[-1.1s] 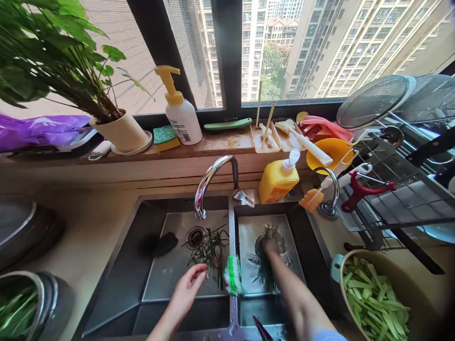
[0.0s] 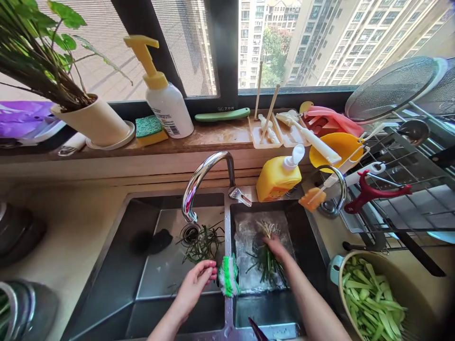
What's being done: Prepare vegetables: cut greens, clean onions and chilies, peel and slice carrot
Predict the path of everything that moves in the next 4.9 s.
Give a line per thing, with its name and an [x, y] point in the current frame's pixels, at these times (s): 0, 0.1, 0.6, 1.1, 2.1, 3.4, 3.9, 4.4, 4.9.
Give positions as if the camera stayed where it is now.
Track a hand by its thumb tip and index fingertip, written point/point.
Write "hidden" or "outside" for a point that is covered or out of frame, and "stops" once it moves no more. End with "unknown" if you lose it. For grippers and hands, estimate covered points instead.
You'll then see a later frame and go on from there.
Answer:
bunch of green onions: [268, 252] [268, 254] [262, 290] [271, 309] [260, 309] outside outside outside outside
left hand: [213, 267]/[216, 266] [231, 264]/[232, 259] [256, 260]/[258, 257] [249, 260]/[247, 262] [214, 265]/[216, 265] outside unknown
right hand: [264, 237]/[262, 234] [263, 239]/[261, 235] [254, 280]/[251, 253] [263, 288]/[258, 283] [260, 274]/[252, 274] [213, 312]/[217, 297] outside [223, 266]/[223, 261] [211, 222]/[214, 217]

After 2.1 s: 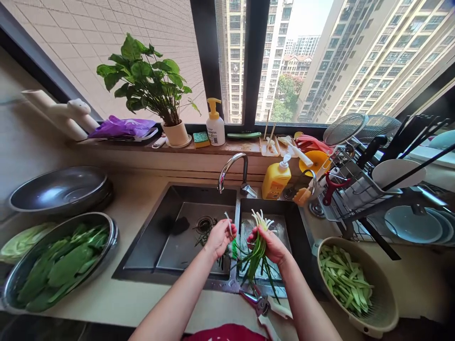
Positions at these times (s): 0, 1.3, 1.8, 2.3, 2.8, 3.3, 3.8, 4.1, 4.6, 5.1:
bunch of green onions: [258, 248] [97, 227] [77, 211] [65, 200] stops
clump of green onion trimmings: [206, 233] [206, 233] [206, 233] [206, 233] [206, 233] [210, 243] [203, 223] [202, 224] [202, 216] [156, 242]
left hand: [231, 221]/[232, 222] [104, 205]/[102, 208] unknown
right hand: [260, 226]/[254, 230] [228, 248]/[229, 247] [235, 275]/[237, 277] [234, 232]/[234, 232] [223, 216]/[225, 213] unknown

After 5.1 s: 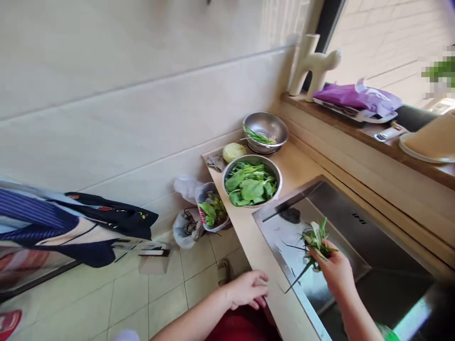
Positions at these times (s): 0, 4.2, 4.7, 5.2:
right hand: [309, 247]/[310, 243] [310, 244]/[305, 238] [307, 242]/[306, 241] [324, 247]/[323, 243]

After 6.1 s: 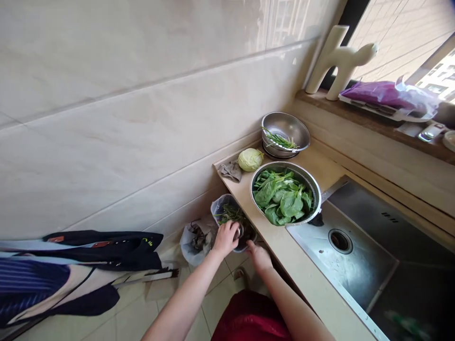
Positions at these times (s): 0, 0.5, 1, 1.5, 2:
metal sink strainer basket: [238, 230] [240, 222] [240, 226] [235, 237] [229, 240]
left hand: [236, 237]/[238, 225] [238, 239]/[241, 227] [235, 239]/[241, 226] [232, 242]/[235, 229] [220, 233]/[229, 231]
right hand: [251, 254]/[247, 246] [249, 250]/[247, 246] [250, 250]/[247, 244] [246, 250]/[245, 239] [234, 254]/[234, 249]

